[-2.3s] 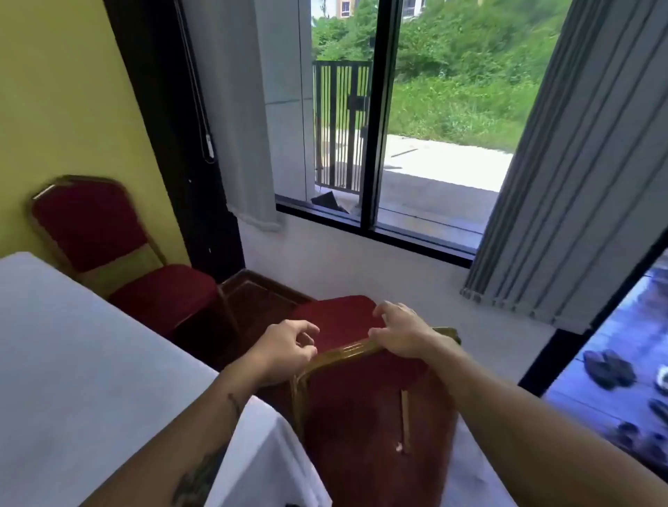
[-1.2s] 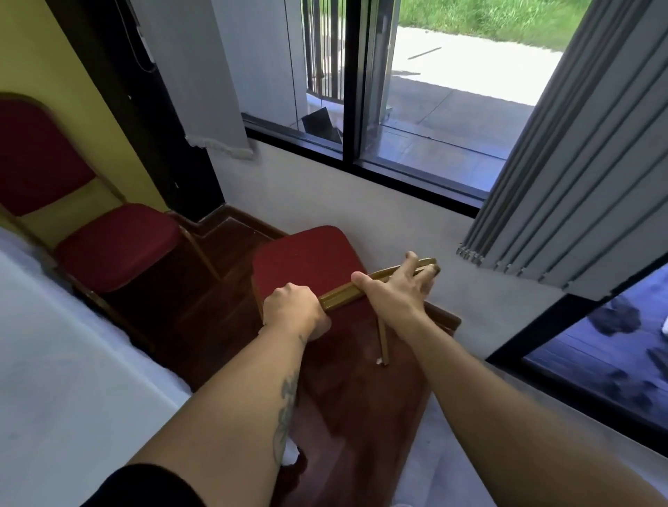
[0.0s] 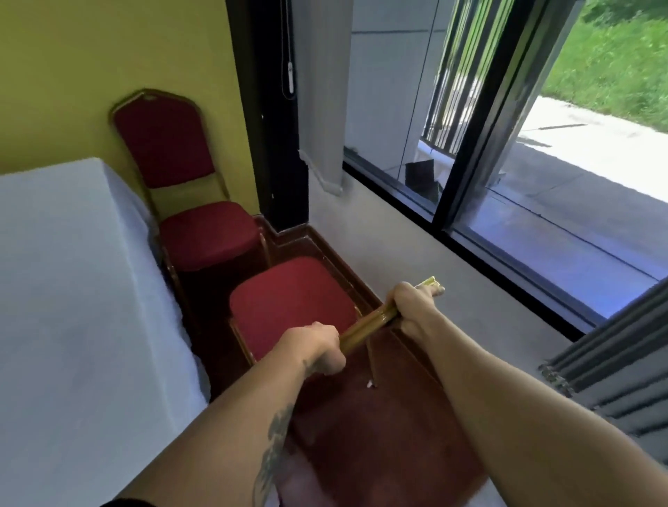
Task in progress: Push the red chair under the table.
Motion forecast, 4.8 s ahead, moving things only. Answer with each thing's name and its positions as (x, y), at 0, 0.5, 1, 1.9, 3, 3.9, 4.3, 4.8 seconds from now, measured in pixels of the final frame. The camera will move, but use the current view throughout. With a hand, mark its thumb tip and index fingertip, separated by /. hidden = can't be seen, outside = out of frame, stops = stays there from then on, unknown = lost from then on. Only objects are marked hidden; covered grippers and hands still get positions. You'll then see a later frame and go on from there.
red padded chair with gold frame: (313, 319) (297, 303) (298, 300) (272, 327) (218, 351) (190, 353) (190, 352) (187, 328)
left hand: (330, 362)/(330, 354) (333, 322)/(332, 318) (337, 317)/(333, 314) (404, 310)/(385, 311) (347, 278)/(335, 285) (286, 267)/(277, 273) (285, 257)/(261, 273) (245, 167)/(230, 169)
right hand: (385, 303)/(441, 285) (373, 266)/(402, 247) (369, 256)/(406, 246) (382, 248)/(382, 238) (312, 231)/(306, 221) (251, 224)/(245, 208) (239, 221)/(243, 218) (264, 156)/(256, 143)

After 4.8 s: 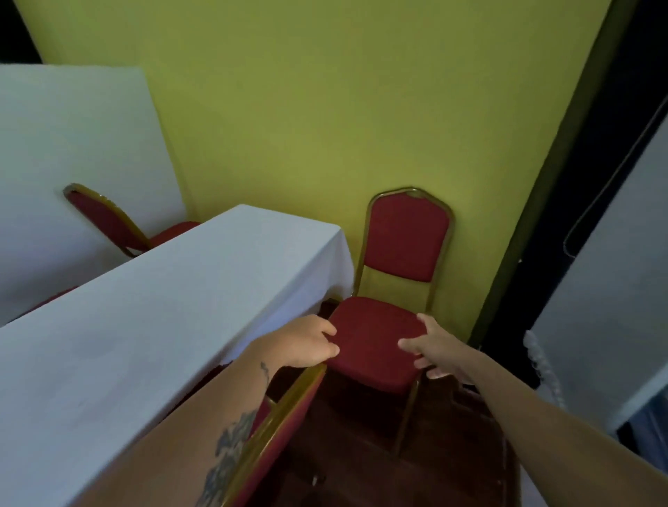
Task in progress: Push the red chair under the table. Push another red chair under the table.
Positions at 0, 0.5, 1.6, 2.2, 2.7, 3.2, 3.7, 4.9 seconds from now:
red padded chair with gold frame: (388, 303) (388, 303) (406, 256) (412, 264) (415, 274) (401, 275) (397, 283) (378, 288)
left hand: (335, 349)/(334, 331) (412, 249)/(415, 250) (421, 189)/(409, 189) (436, 193)/(411, 184) (440, 212)/(433, 207) (451, 246)/(441, 246) (477, 234)/(437, 240) (440, 276)/(411, 262)
right hand: (395, 342)/(416, 312) (469, 255)/(472, 242) (448, 212)/(456, 209) (450, 220)/(458, 220) (459, 234)/(470, 236) (462, 224)/(464, 225) (439, 209)/(441, 210) (422, 241)/(424, 218)

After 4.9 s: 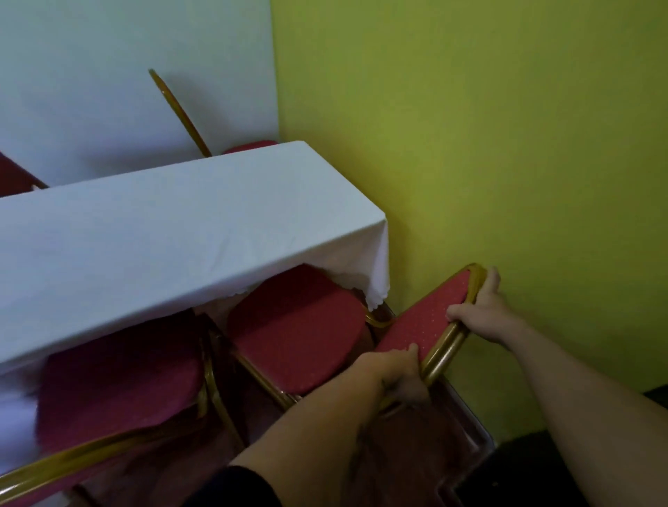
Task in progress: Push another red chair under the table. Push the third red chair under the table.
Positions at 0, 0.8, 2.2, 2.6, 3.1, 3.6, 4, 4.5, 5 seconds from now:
red padded chair with gold frame: (350, 340) (265, 319) (275, 306) (191, 286) stops
left hand: (427, 400)/(410, 337) (230, 364)/(260, 337) (240, 348)/(254, 326) (90, 368)/(125, 341) outside outside outside outside outside
right hand: (444, 316)/(484, 274) (301, 298)/(310, 316) (308, 278)/(315, 286) (185, 310)/(189, 313) outside outside outside outside outside

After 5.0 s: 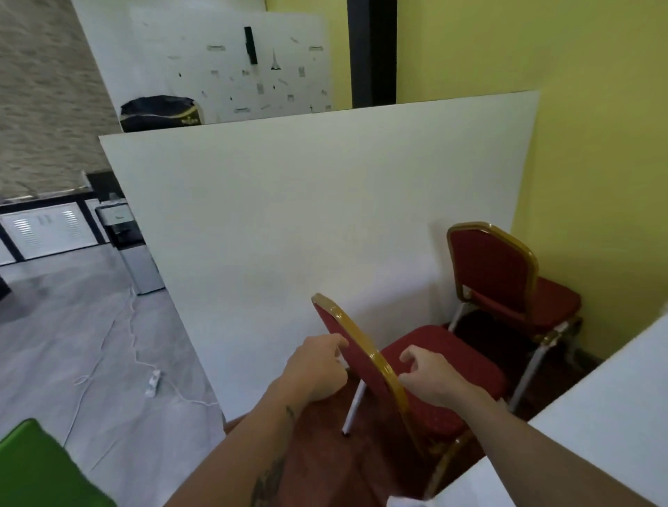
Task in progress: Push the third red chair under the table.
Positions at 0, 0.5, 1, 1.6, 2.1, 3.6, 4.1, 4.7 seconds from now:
red padded chair with gold frame and white legs: (407, 382) (392, 345) (398, 358) (429, 375) (421, 358) (423, 383) (443, 382) (475, 373)
left hand: (337, 360)/(349, 341) (342, 339)/(358, 325) (355, 344)/(369, 347) (379, 348)/(401, 353) (370, 326)/(388, 333) (385, 296)/(391, 286) (405, 290)/(412, 283) (444, 284)/(453, 282)
right hand: (395, 377)/(399, 361) (365, 354)/(372, 343) (386, 378)/(389, 376) (406, 389)/(405, 385) (382, 356)/(383, 357) (353, 332)/(364, 335) (372, 324)/(379, 327) (405, 312)/(427, 322)

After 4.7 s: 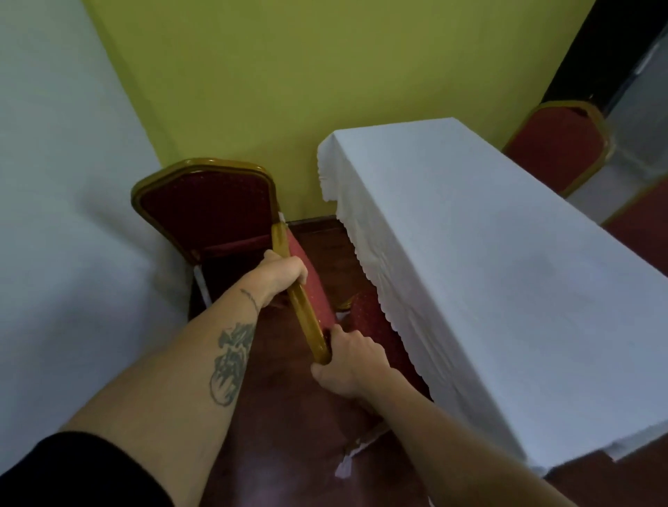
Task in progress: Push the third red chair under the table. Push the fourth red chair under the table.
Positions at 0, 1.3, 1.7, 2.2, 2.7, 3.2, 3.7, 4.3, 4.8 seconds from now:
red padded chair with gold frame and white legs: (334, 319) (317, 265) stops
red padded chair with gold frame and white legs: (217, 225) (233, 219) (233, 221) (242, 224) (268, 231) (272, 234) (272, 241) (291, 232) (291, 235)
left hand: (307, 280)/(285, 265) (165, 173)/(176, 163) (185, 178)/(197, 176) (177, 181)/(195, 183) (169, 189)/(177, 171) (194, 180)/(171, 179) (186, 174)/(167, 167) (209, 154)/(201, 146) (208, 154)/(202, 146)
right hand: (311, 365)/(329, 340) (214, 183)/(225, 163) (229, 177)/(234, 160) (230, 187)/(234, 177) (208, 204)/(215, 195) (214, 212)/(224, 208) (194, 206)/(206, 200) (198, 186)/(215, 179) (193, 184)/(211, 178)

